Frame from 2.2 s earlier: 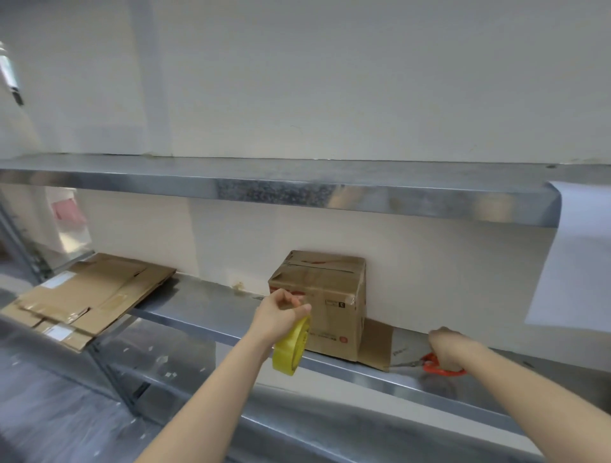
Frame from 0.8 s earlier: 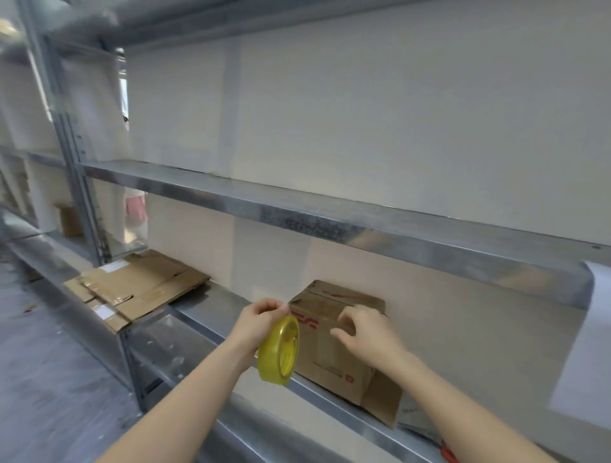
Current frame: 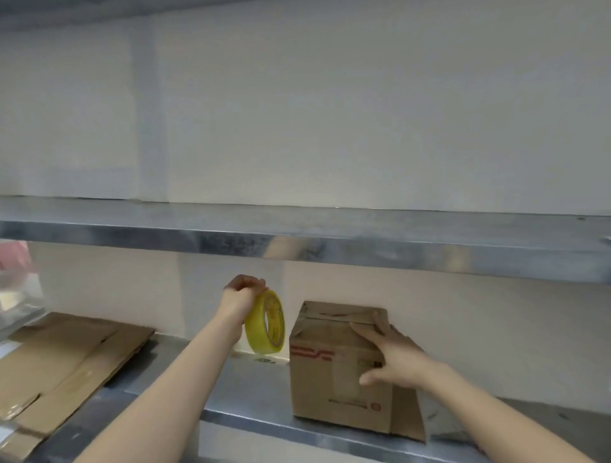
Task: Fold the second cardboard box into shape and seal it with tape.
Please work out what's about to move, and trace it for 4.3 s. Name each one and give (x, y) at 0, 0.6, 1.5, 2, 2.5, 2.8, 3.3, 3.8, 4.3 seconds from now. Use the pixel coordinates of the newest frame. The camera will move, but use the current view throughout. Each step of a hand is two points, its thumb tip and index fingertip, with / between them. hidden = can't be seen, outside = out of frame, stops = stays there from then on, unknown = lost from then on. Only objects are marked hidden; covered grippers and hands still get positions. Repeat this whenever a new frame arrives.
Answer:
yellow tape roll: (265, 322) (270, 331) (284, 339) (354, 355) (408, 326) (409, 314) (431, 352) (412, 406) (432, 429)
cardboard box with red print: (342, 365) (345, 370) (382, 375) (459, 390) stops
left hand: (264, 289)/(261, 286) (282, 292)/(279, 294) (296, 301)/(291, 303) (352, 312)/(350, 314) (382, 284)/(384, 293) (388, 283)/(384, 285) (398, 281)/(396, 286) (401, 295)/(393, 301) (397, 303)/(396, 310)
right hand: (352, 381)/(353, 320) (358, 334)/(382, 321) (376, 360)/(420, 353) (493, 383)/(502, 356) (397, 351)/(423, 355) (400, 342)/(430, 347) (395, 321)/(425, 341) (394, 363)/(419, 397) (403, 379)/(438, 411)

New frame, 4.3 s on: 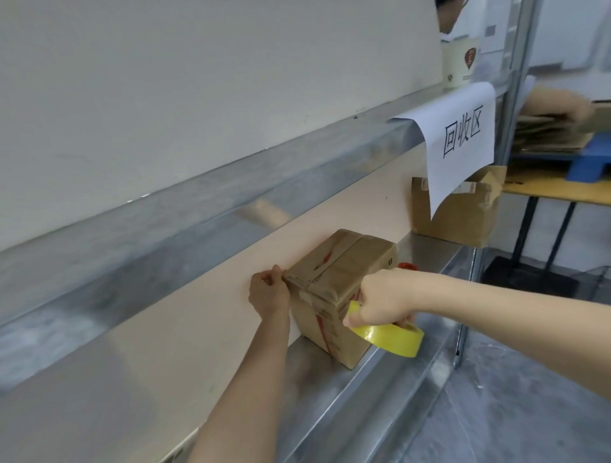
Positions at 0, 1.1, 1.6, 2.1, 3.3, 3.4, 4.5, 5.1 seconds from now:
left hand: (270, 267)/(272, 273) (279, 275)/(286, 282) (292, 267)/(293, 276) (316, 278)/(292, 270) (290, 286)/(290, 278) (291, 284)/(286, 277) (315, 290)/(317, 279) (328, 304)/(323, 293)
right hand: (340, 321)/(379, 319) (346, 318)/(386, 314) (343, 318)/(386, 316) (344, 318)/(386, 318) (349, 306)/(395, 312) (348, 309)/(396, 314) (346, 312)/(393, 308) (348, 312)/(393, 314)

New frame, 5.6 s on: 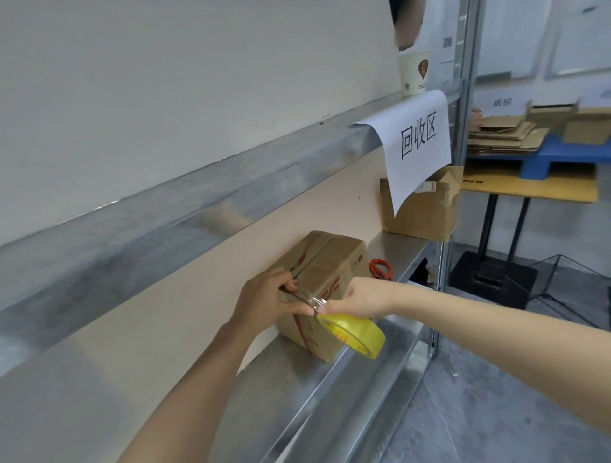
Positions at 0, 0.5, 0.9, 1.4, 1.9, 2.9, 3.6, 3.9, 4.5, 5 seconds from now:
yellow tape roll: (351, 333) (364, 341) (358, 336) (367, 327) (363, 329) (355, 339) (366, 334) (376, 332) (378, 330) (345, 358)
red-handled scissors: (381, 270) (381, 270) (381, 270) (381, 270) (384, 275) (390, 277) (409, 269) (379, 291) (355, 285) (365, 298)
left hand: (313, 313)/(292, 294) (315, 310)/(293, 296) (280, 304)/(276, 302) (333, 310)/(328, 317) (329, 308)/(324, 314) (320, 320)/(321, 319) (328, 316)/(329, 316) (345, 314)/(337, 311) (342, 306)/(336, 308) (305, 338)/(309, 340)
right hand: (316, 309)/(360, 305) (322, 314)/(367, 312) (331, 324)/(358, 322) (357, 296)/(360, 307) (383, 267)/(378, 270) (397, 269)/(393, 278) (406, 279)/(414, 263) (374, 301)/(401, 282) (349, 316)/(367, 283) (372, 326)/(376, 294)

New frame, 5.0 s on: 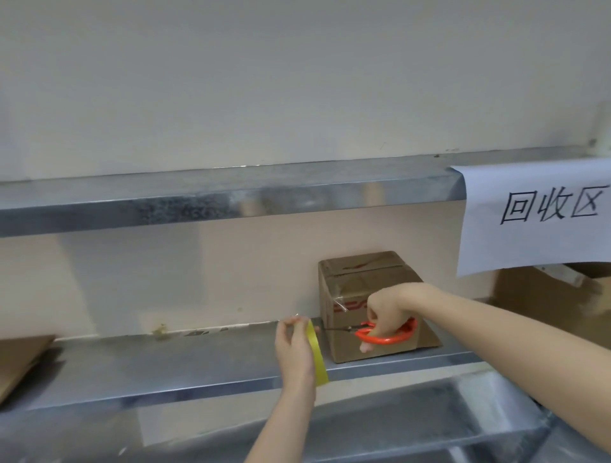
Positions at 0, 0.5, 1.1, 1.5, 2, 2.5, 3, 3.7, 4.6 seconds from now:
yellow tape roll: (315, 352) (247, 312) (263, 301) (273, 307) (258, 329) (276, 325) (271, 329) stops
red-handled scissors: (380, 331) (293, 358) (293, 353) (299, 358) stops
left hand: (306, 321)/(307, 324) (244, 290)/(240, 282) (270, 286)/(266, 280) (272, 284)/(274, 287) (266, 311)/(257, 300) (278, 298)/(271, 285) (335, 302)/(337, 293) (338, 276)/(339, 263) (318, 255)/(316, 278)
right hand: (360, 351)/(387, 332) (292, 361)/(306, 356) (284, 329)/(293, 329) (288, 299)/(291, 301) (343, 273)/(338, 268) (333, 304)/(335, 289) (330, 300)/(335, 291) (349, 287)/(341, 269) (388, 247)/(402, 252)

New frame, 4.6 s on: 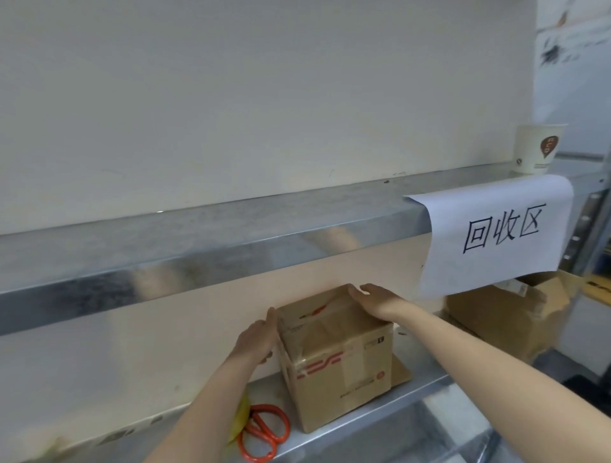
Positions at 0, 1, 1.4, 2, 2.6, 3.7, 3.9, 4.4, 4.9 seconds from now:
cardboard box with red print: (336, 355) (336, 375) (317, 369) (320, 373) (315, 369) (438, 359) (472, 357) (458, 334) (455, 334)
left hand: (271, 305)/(272, 330) (305, 418)/(274, 396) (277, 429)/(257, 402) (289, 434)/(259, 385) (283, 418)/(245, 374) (299, 373)/(292, 330) (335, 362)/(326, 324) (371, 349)/(351, 312) (367, 346)/(346, 313)
right hand: (349, 284)/(362, 284) (394, 386)/(390, 357) (368, 420)/(372, 333) (357, 393)/(370, 303) (365, 392)/(341, 305) (463, 390)/(489, 376) (490, 378)/(517, 368) (475, 348)/(481, 304) (460, 346)/(448, 303)

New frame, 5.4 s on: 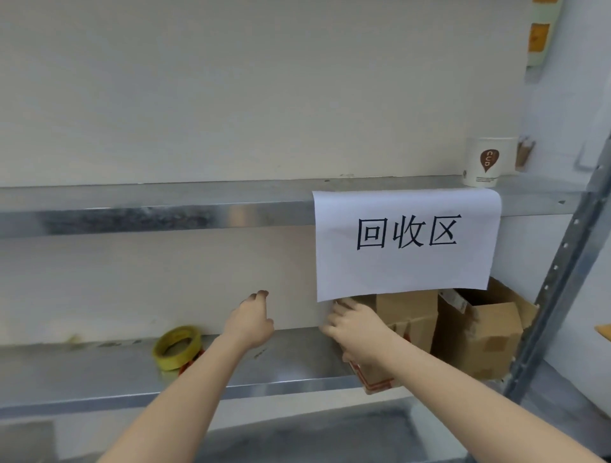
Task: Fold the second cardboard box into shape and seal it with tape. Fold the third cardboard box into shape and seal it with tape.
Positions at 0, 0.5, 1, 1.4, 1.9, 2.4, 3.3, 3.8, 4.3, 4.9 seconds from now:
cardboard box with red print: (393, 336) (404, 329) (399, 325) stops
plain brown folding carton: outside outside outside outside outside outside outside outside (81, 305) (122, 310)
left hand: (268, 317)/(264, 289) (258, 317)/(252, 288) (262, 309)/(256, 280) (148, 315)/(142, 292) outside outside outside outside (22, 303)/(7, 318) (62, 256)/(74, 273)
right hand: (343, 351)/(326, 324) (367, 319)/(350, 301) (303, 326)/(297, 289) (218, 316)/(225, 279) outside/(11, 307) outside outside outside (101, 304)/(152, 247) (106, 308)/(156, 233)

